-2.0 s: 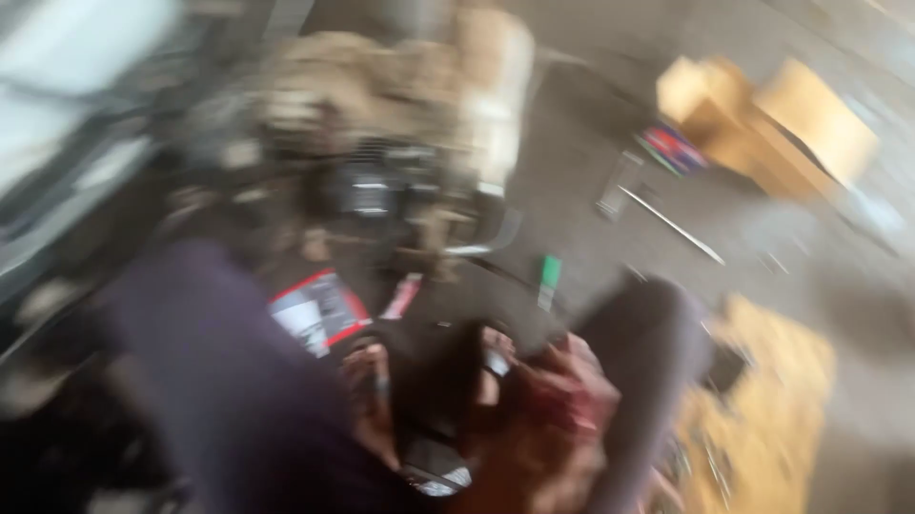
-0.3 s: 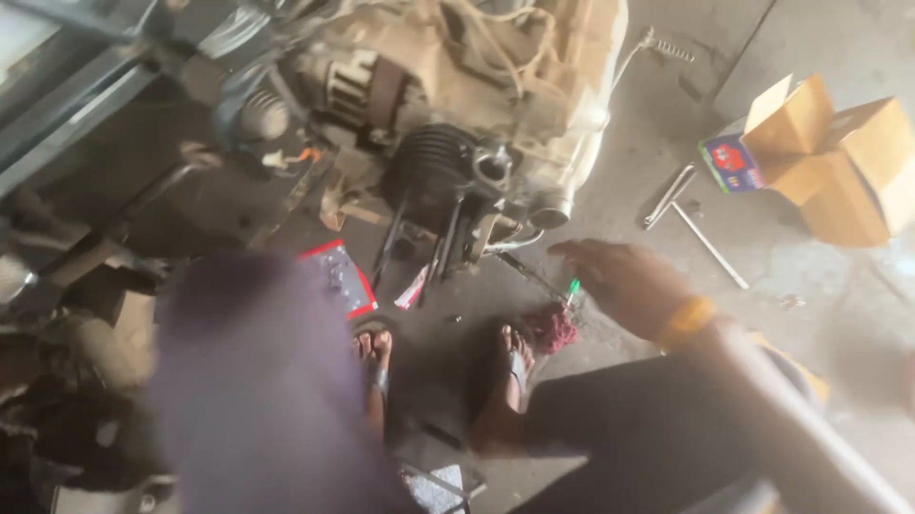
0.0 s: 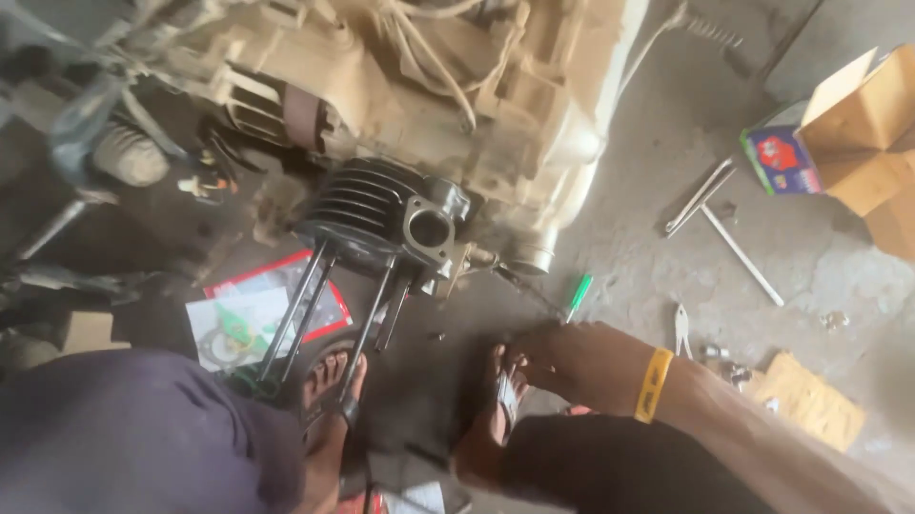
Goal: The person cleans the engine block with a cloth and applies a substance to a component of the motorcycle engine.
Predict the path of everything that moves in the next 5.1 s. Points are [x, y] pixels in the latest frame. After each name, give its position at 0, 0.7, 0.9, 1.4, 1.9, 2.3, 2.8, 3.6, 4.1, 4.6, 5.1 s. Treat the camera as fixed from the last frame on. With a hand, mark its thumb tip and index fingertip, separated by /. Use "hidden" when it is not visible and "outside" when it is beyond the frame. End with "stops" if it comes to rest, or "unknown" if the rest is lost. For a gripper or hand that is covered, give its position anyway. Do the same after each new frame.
maroon cloth rag: [533, 345] [533, 345] [537, 342] [483, 391] [361, 305] [340, 291] [369, 267] [345, 277] [335, 245] [448, 478] [411, 326]
left hand: [336, 402]/[339, 381] [357, 442]/[355, 413] [376, 467]/[371, 436] outside [363, 306]/[341, 302] [358, 280]/[328, 289] [388, 266]/[350, 266] [370, 281]/[336, 264] [348, 248]/[325, 225] [431, 436]/[433, 418] outside/[468, 489]
right hand: [538, 360]/[523, 356] [510, 339]/[502, 323] [534, 350]/[526, 332] [499, 388]/[474, 370] [521, 442]/[483, 406] [505, 402]/[482, 368] [502, 410]/[475, 375] [507, 410]/[483, 373] [499, 419]/[475, 383] [490, 489]/[417, 498] [441, 301]/[377, 316]

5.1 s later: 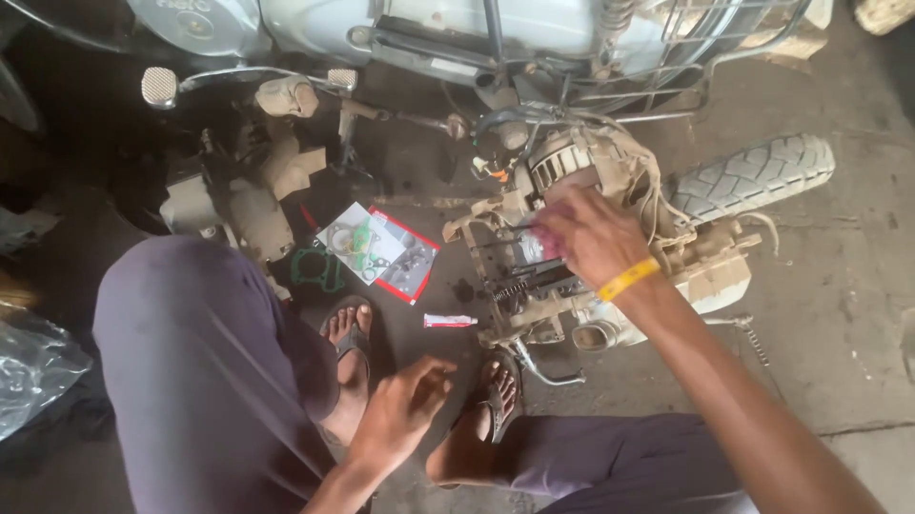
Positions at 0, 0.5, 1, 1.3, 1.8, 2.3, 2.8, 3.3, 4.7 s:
maroon cloth rag: [555, 228] [560, 269] [616, 306] [549, 282] [517, 306] [485, 288] [484, 271] [457, 343] [423, 409]
red and white sealant tube: [449, 321] [449, 321] [449, 321] [449, 321] [449, 321] [449, 321] [449, 321] [449, 321] [390, 289]
left hand: [446, 386]/[450, 364] [506, 304]/[492, 262] [503, 300]/[495, 269] [495, 302]/[489, 279] [480, 303]/[482, 286] [493, 291]/[491, 281] [509, 286]/[503, 269] [471, 329]/[476, 335] [394, 296]/[381, 280]
right hand: [567, 240]/[544, 214] [585, 299]/[561, 259] [633, 321]/[646, 296] [567, 275]/[581, 280] [518, 309]/[530, 308] [546, 369]/[545, 348] [520, 377]/[518, 362] [489, 344]/[492, 322] [448, 331]/[439, 332]

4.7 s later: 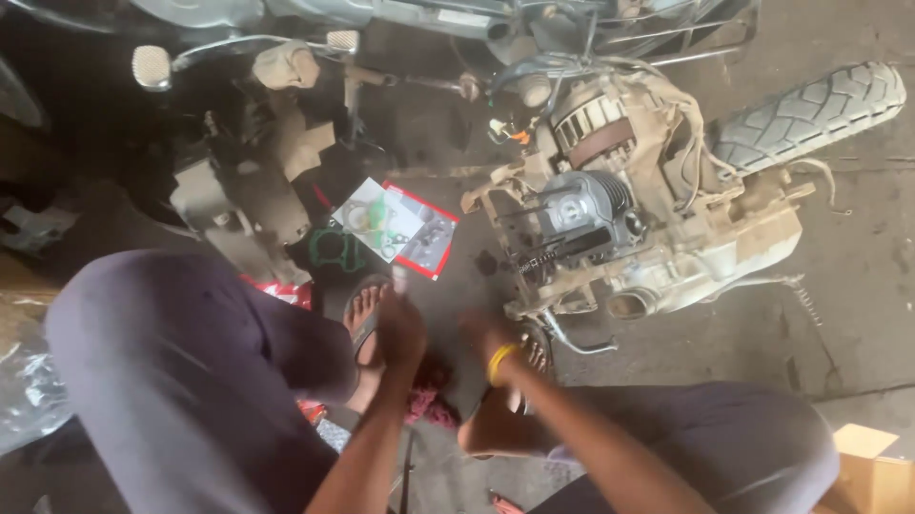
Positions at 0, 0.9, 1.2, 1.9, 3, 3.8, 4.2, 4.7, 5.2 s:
red and white sealant tube: [399, 283] [380, 289] [393, 273] [440, 309] [450, 329] [487, 321] [491, 324] [467, 288] [453, 293]
small white tube cap: hidden hidden hidden [457, 300] [472, 331] [505, 324] [510, 328] [533, 312] hidden
left hand: [403, 291]/[388, 275] [387, 294]/[416, 299] [411, 274]/[418, 269] [432, 335]/[430, 320] [440, 350]/[435, 330] [482, 338]/[482, 319] [484, 339]/[485, 323] [468, 298]/[483, 316] [464, 295]/[475, 304]
right hand: [465, 322]/[456, 323] [560, 326]/[474, 266] [539, 424]/[444, 337] [455, 367]/[445, 357] [464, 388]/[462, 386] [514, 328]/[512, 321] [513, 328]/[516, 326] [535, 321]/[540, 309] [486, 342]/[488, 316]

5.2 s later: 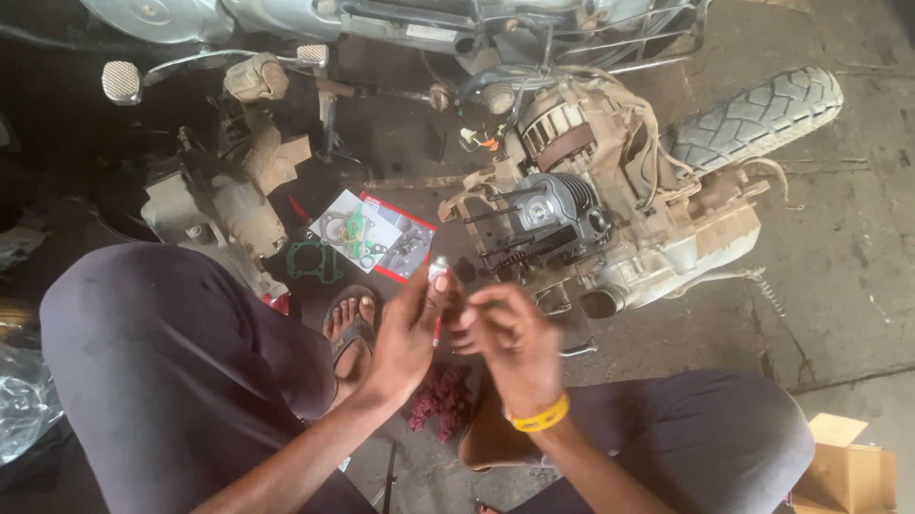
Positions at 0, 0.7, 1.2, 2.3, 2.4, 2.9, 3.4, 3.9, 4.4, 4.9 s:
red and white sealant tube: [437, 283] [458, 291] [461, 291] [472, 285] [470, 284] [475, 282] [474, 284] [474, 285] [483, 289] [491, 301]
left hand: [446, 276]/[458, 287] [459, 300]/[453, 291] [460, 304]/[457, 293] [478, 293]/[465, 288] [479, 292]/[466, 288] [478, 295]/[468, 292] [477, 296]/[468, 292] [474, 298]/[468, 287] [482, 299]/[474, 296] [480, 316]/[480, 301]
right hand: [469, 322]/[471, 298] [484, 309]/[483, 276] [490, 308]/[482, 281] [568, 298]/[561, 241] [564, 301]/[554, 247] [564, 299]/[554, 244] [559, 297]/[545, 248] [550, 296]/[533, 252] [531, 311]/[523, 276] [512, 333]/[509, 294]

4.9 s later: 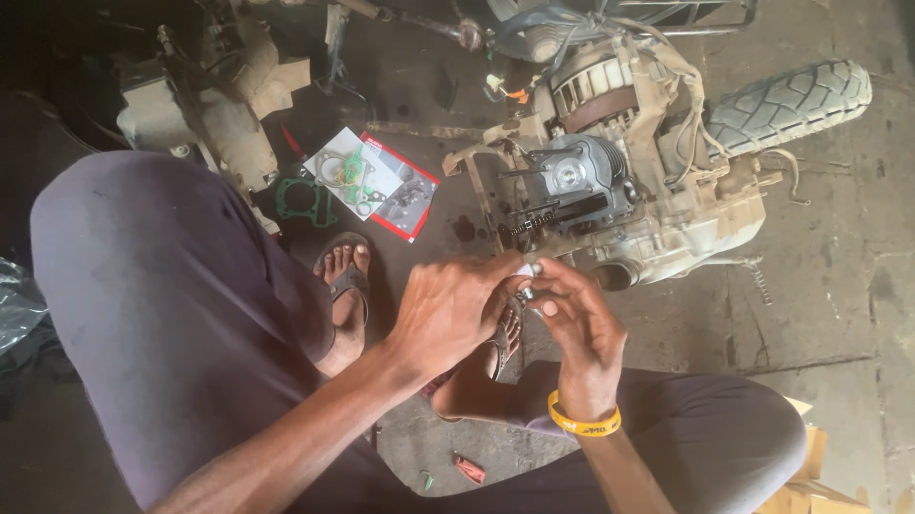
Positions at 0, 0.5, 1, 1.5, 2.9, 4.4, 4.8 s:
left hand: [511, 285]/[512, 270] [516, 279]/[499, 277] [521, 288]/[506, 278] [519, 291]/[504, 286] [521, 295]/[502, 291] [521, 295]/[519, 284] [522, 296]/[518, 286]
right hand: [544, 307]/[543, 265] [601, 250]/[605, 198] [601, 247]/[600, 197] [599, 239]/[595, 193] [589, 230]/[587, 189] [564, 319]/[554, 281] [566, 320]/[551, 282]

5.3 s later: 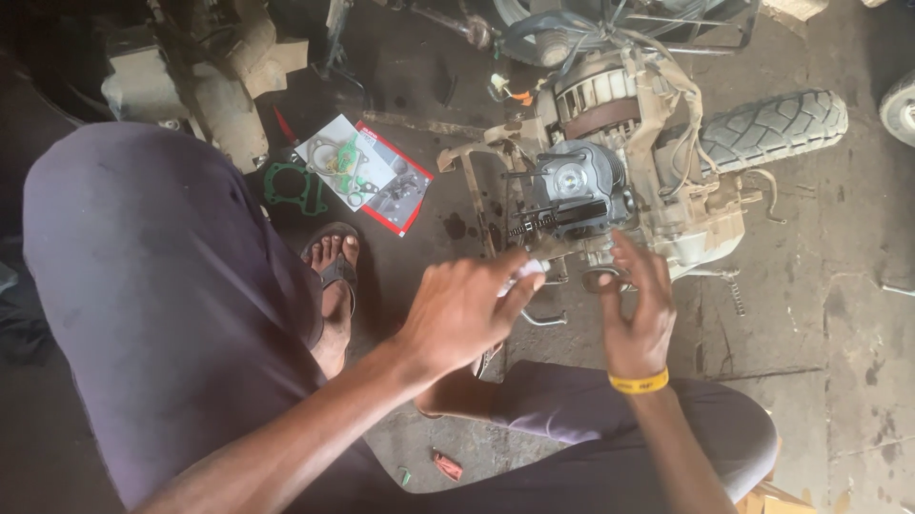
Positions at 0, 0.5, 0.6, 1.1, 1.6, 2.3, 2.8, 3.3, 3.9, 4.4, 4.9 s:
red and white sealant tube: [528, 270] [562, 255] [564, 256] [610, 271] [613, 269] [614, 268] [614, 269] [618, 269] [609, 268] stops
left hand: [522, 287]/[532, 260] [578, 264]/[557, 224] [584, 262]/[574, 216] [631, 278]/[577, 202] [627, 286]/[578, 203] [626, 288]/[580, 204] [625, 287]/[582, 207] [631, 287]/[581, 201] [620, 285]/[574, 201] [628, 292]/[577, 208] [618, 292]/[570, 206]
right hand: [607, 277]/[614, 233] [589, 291]/[595, 250] [580, 292]/[591, 253] [631, 265]/[599, 233] [609, 251]/[589, 228] [596, 245]/[581, 223] [593, 245]/[579, 224] [584, 250]/[572, 231] [578, 254]/[567, 238] [591, 266]/[580, 245] [617, 258]/[610, 240]

